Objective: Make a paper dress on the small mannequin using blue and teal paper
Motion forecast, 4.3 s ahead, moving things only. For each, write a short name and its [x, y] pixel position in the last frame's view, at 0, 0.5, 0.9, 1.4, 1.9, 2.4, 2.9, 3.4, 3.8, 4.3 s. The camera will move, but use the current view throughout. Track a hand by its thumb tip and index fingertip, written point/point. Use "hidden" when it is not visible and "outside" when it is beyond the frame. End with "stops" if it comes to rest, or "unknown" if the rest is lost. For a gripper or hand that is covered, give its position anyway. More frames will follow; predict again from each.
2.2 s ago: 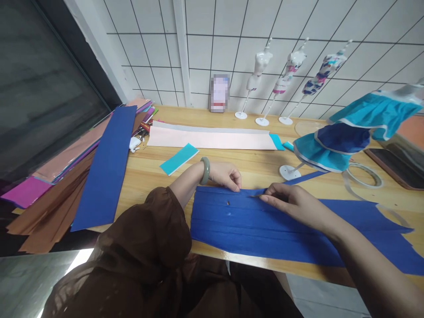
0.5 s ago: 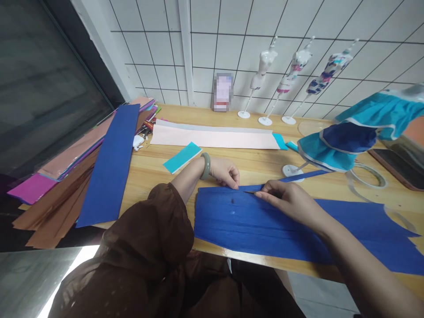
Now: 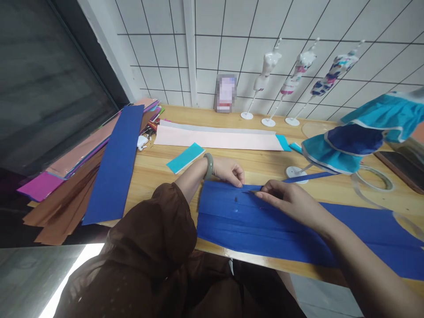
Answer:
wide blue crepe paper sheet: [295, 231] [293, 233] [293, 233] [292, 233] [290, 233] [287, 232] [280, 230] [276, 230] stops
narrow blue paper strip: [298, 178] [296, 180] [295, 180] [295, 180] [294, 181] [288, 181] [283, 182] [280, 181] stops
yellow-green thread snips: [256, 193] hidden hidden hidden [249, 190] [245, 191] hidden hidden hidden hidden
left hand: [242, 189]/[241, 188] [243, 189]/[243, 188] [243, 190]/[244, 188] [243, 189]/[243, 188] [225, 189]/[224, 187] [225, 188]/[225, 188] [225, 188]/[224, 188] [223, 186]/[224, 185] stops
right hand: [259, 195]/[264, 200] [251, 192]/[257, 199] [251, 192]/[258, 200] [251, 193]/[259, 200] [250, 192]/[259, 200] [247, 193]/[254, 200] [237, 191]/[246, 199] stops

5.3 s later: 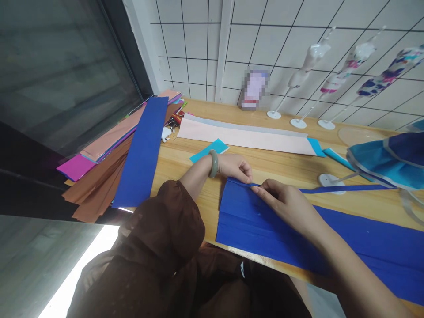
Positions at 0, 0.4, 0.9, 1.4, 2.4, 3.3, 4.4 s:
wide blue crepe paper sheet: [305, 238] [304, 238] [304, 238] [303, 238] [310, 236] [333, 246] [333, 246]
narrow blue paper strip: [317, 190] [316, 190] [317, 191] [316, 191] [313, 192] [315, 194] outside
left hand: [250, 186]/[249, 185] [251, 188]/[251, 186] [242, 185]/[250, 182] [241, 185]/[251, 180] [241, 188]/[250, 181] [246, 184]/[249, 178] [358, 259]/[350, 262]
right hand: [255, 190]/[263, 201] [254, 190]/[263, 201] [255, 191]/[263, 200] [251, 189]/[260, 199] [242, 186]/[250, 196] [248, 203]/[252, 205] [388, 262]/[362, 234]

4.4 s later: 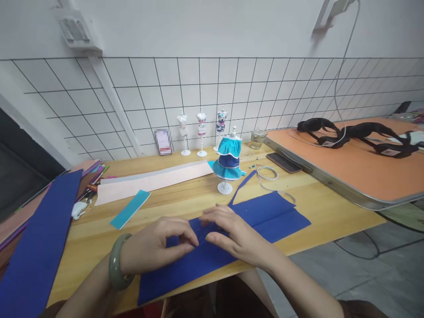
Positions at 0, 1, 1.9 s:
wide blue crepe paper sheet: [232, 240] [238, 234] [195, 239]
narrow blue paper strip: [233, 200] [272, 287] [279, 255]
yellow-green thread snips: hidden [241, 233] [293, 209]
left hand: [191, 248]/[195, 251] [219, 281]/[208, 235] [157, 258]/[165, 244]
right hand: [209, 238]/[203, 227] [293, 265]/[294, 276] [303, 220]/[304, 222]

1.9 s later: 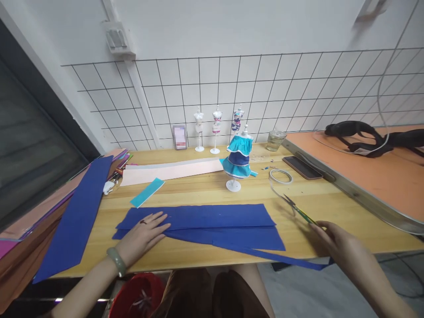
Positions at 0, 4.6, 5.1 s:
wide blue crepe paper sheet: [199, 226] [177, 215] [177, 215]
yellow-green thread snips: [302, 214] hidden [301, 202]

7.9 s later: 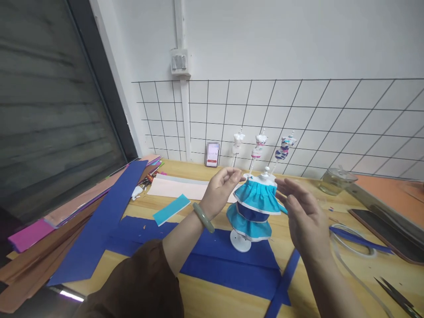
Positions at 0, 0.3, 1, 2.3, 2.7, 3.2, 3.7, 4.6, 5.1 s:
left hand: [241, 172]/[245, 175] [244, 178]/[241, 188] [259, 194]/[247, 197] [257, 222]/[264, 217] [263, 185]/[256, 165] [257, 181]/[255, 174] [261, 185]/[259, 179] [264, 185]/[258, 178] [261, 191]/[259, 172]
right hand: [285, 197]/[284, 182] [278, 207]/[282, 206] [271, 207]/[274, 206] [268, 215]/[263, 214] [265, 216]/[258, 213] [264, 218]/[259, 216] [264, 217]/[258, 212] [261, 217]/[253, 211] [265, 218]/[257, 214]

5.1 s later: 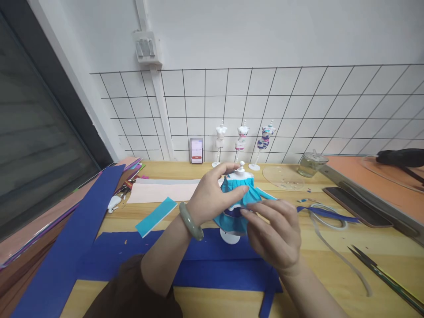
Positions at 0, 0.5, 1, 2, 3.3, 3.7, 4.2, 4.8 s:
left hand: [246, 188]/[243, 168] [248, 189]/[244, 169] [247, 194]/[246, 169] [248, 193]/[245, 168] [249, 194]/[245, 167] [249, 196]/[245, 167] [247, 199]/[246, 168] [254, 200]/[248, 169]
right hand: [252, 215]/[244, 214] [256, 204]/[260, 195] [257, 210]/[253, 208] [258, 210]/[255, 210] [255, 210]/[251, 208] [256, 211]/[252, 209] [255, 213]/[248, 207] [249, 214]/[244, 211]

